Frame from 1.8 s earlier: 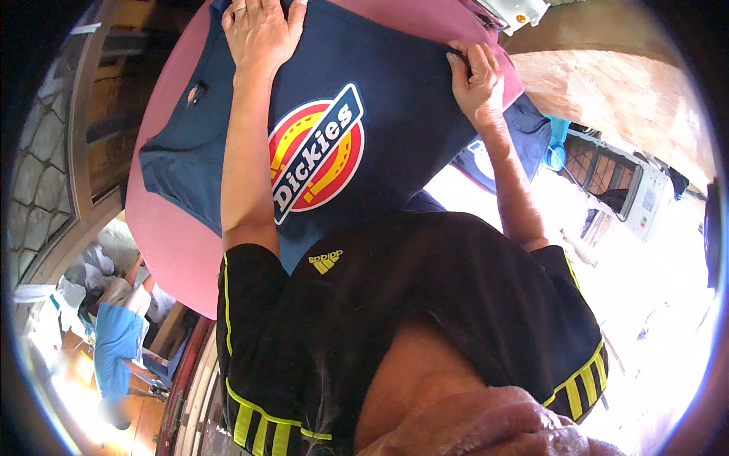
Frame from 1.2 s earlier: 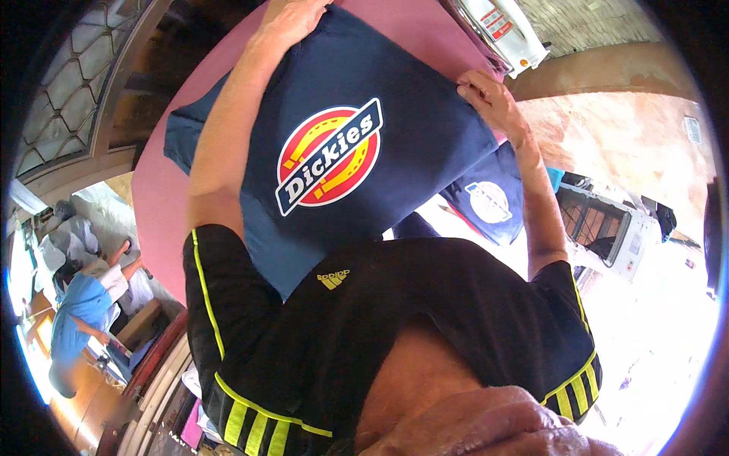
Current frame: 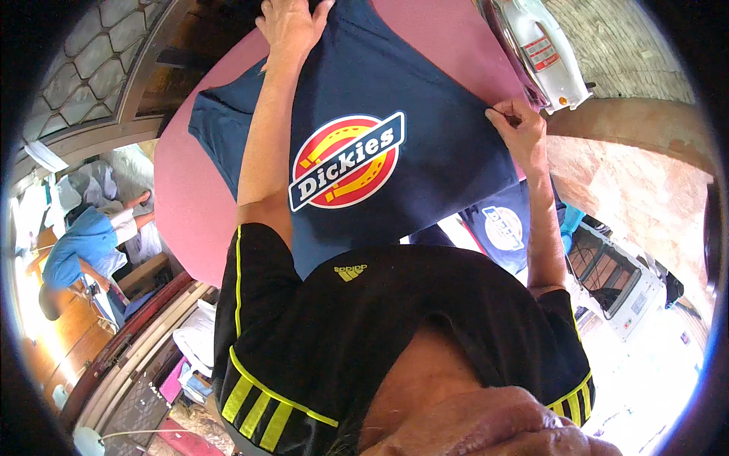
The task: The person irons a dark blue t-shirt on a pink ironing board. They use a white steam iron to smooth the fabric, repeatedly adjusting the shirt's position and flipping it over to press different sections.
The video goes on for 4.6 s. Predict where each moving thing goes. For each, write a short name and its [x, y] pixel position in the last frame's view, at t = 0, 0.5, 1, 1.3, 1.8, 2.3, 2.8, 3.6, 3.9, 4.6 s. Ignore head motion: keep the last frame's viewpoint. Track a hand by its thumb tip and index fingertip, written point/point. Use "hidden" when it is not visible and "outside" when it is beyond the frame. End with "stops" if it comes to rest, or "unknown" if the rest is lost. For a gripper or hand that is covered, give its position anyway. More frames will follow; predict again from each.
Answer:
left hand: [329, 1]/outside outside [338, 59]/[321, 59] [329, 67]/[307, 69] [298, 87]/[278, 94] [274, 103]/[257, 99] [223, 86]/[215, 85] [202, 139]/[195, 135] [256, 235]/[249, 237] [300, 251]/[285, 236]
right hand: [489, 111]/[495, 108] [486, 112]/[493, 106] [488, 108]/[493, 101] [495, 104]/[499, 99] [498, 104]/[504, 100] [505, 105]/[509, 102] [511, 106]/[514, 104] [509, 94]/[514, 92] [505, 88]/[509, 83] [491, 82]/[495, 78]

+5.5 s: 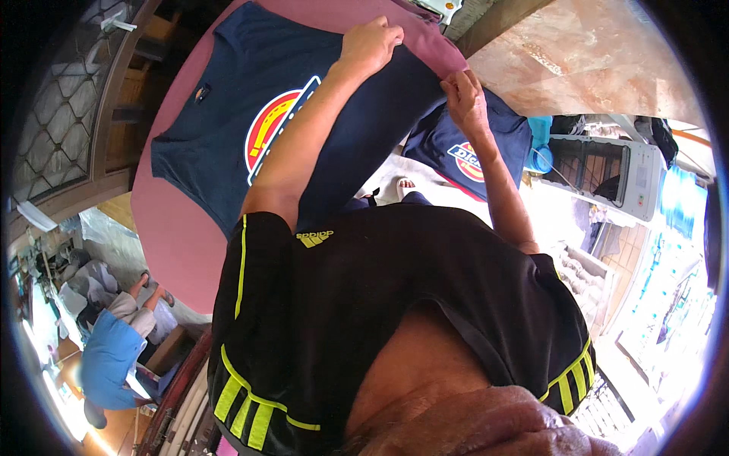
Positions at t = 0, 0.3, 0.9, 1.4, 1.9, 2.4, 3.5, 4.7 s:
dark blue sleeveless Dickies shirt: [294, 125] [287, 128] [291, 132] [297, 137] [305, 135] [307, 131] [309, 127] [302, 139]
white steam iron: [442, 7] [442, 7] [442, 7] [442, 7] outside [386, 54] [282, 18] [273, 18]
left hand: [397, 40]/[399, 36] [397, 47]/[393, 35] [256, 24]/[235, 12] [255, 29]/[232, 15] [264, 22]/[242, 8] [264, 17]/[245, 5] [223, 26]/[223, 24] [163, 118]/[154, 112]
right hand: [442, 84]/[445, 79] [406, 60]/[400, 43] [391, 75]/[386, 46] outside outside [378, 49]/[381, 25] [243, 1]/outside [226, 17]/[244, 4]

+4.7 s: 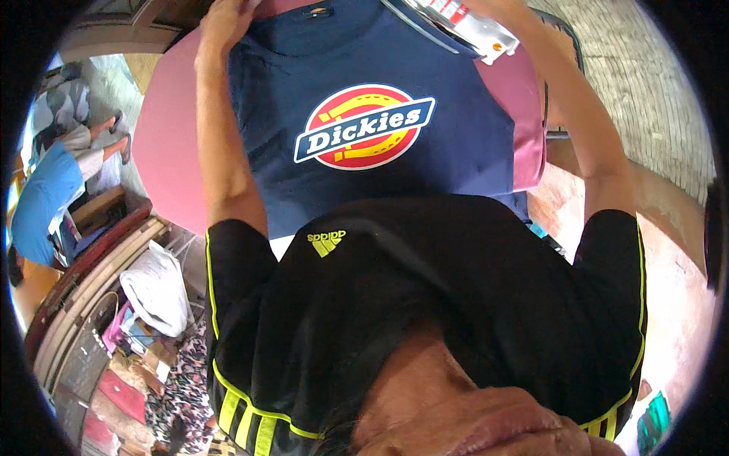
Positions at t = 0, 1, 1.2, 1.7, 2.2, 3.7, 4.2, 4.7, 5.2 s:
white steam iron: [456, 18] [394, 43] [356, 61] [317, 69] [397, 14] [289, 34] [254, 66] [224, 78] [243, 77]
left hand: outside [235, 17]/[227, 18] [237, 17]/[229, 21] [241, 17]/[230, 22] [237, 26]/[235, 24] [242, 13]/[239, 17] [229, 30]/[232, 28] [216, 37]/[221, 36] [216, 37]/[220, 35]
right hand: outside [437, 30]/[443, 7] [388, 40]/[395, 12] [338, 50]/[346, 19] outside outside [259, 20]/[279, 4] [221, 21]/[244, 9] [228, 13]/[254, 4]

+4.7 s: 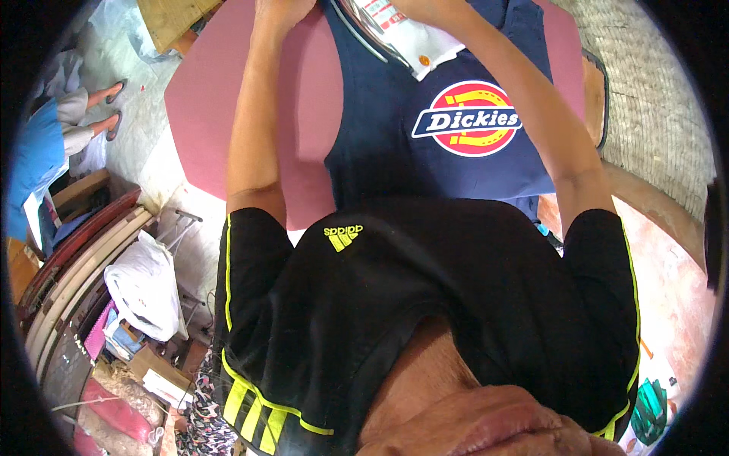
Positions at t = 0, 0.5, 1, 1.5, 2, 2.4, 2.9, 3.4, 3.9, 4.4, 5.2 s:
dark blue sleeveless Dickies shirt: [465, 113] [466, 112] [464, 111] [478, 127] [472, 133] [463, 140] [458, 156] [455, 172] [469, 172] [465, 156] [457, 145]
white steam iron: [396, 23] [405, 31] [414, 28] [419, 6] outside [387, 24] [362, 100] [347, 167] [345, 192] [534, 195] [421, 205]
left hand: outside outside outside [337, 139]/[310, 146] [319, 148]/[308, 161] [317, 153]/[305, 158] [322, 172]/[303, 169] [339, 206]/[316, 210] [319, 215]/[304, 218] [336, 151]/[315, 147] [336, 148]/[323, 149]
right hand: outside outside outside outside outside [395, 14]/outside [377, 93]/[355, 69] [354, 156]/[332, 139] [346, 201]/[337, 162] [543, 195]/[551, 182] [425, 217]/[437, 190]

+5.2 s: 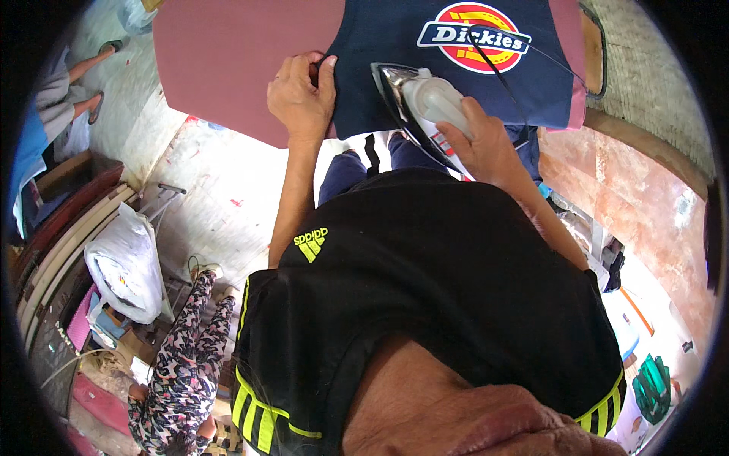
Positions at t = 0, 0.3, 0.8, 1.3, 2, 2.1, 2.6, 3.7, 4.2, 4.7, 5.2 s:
dark blue sleeveless Dickies shirt: [470, 41] [478, 42] [481, 44] [464, 38] [479, 31] [471, 30] [480, 25] [429, 43] [437, 46] [446, 47] [436, 44]
white steam iron: [431, 114] [402, 110] [517, 129] [523, 140] [542, 133] [537, 144] [545, 132] outside [548, 28] [548, 6] [555, 13]
left hand: [334, 56]/[319, 59] [333, 59]/[318, 58] [436, 84]/[421, 43] [427, 82]/[413, 37] [490, 89]/[505, 77] [533, 66]/[542, 56] [573, 75]/[577, 69] outside outside outside outside
right hand: [437, 125]/[448, 101] [406, 138]/[419, 113] [527, 146]/[534, 128] [525, 155]/[537, 147] [551, 133]/[556, 142] [549, 147]/[551, 155] [559, 136]/[557, 145] outside [555, 14]/[554, 2] outside outside/[572, 2]

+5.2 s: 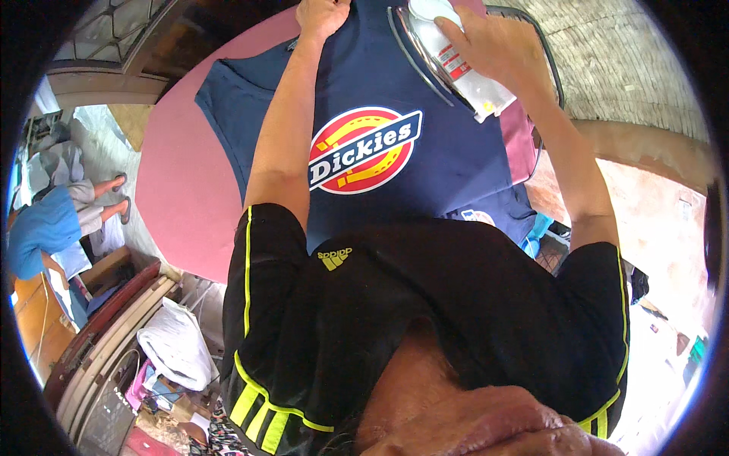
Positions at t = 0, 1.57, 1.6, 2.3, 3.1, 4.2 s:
dark blue sleeveless Dickies shirt: [361, 141] [377, 133] [374, 134] [380, 131] [377, 125] [375, 138]
white steam iron: [447, 57] [287, 72] [279, 74] [269, 90] [334, 56] [333, 73]
left hand: outside [209, 63]/[208, 60] [204, 67]/[204, 64] [205, 81]/[201, 84] [203, 78]/[199, 78] [233, 51]/[219, 56]
right hand: [443, 23]/[465, 23] [237, 56]/[255, 38] [230, 55]/[247, 36] [213, 61]/[237, 48] [300, 46]/[313, 27] [330, 65]/[333, 38]

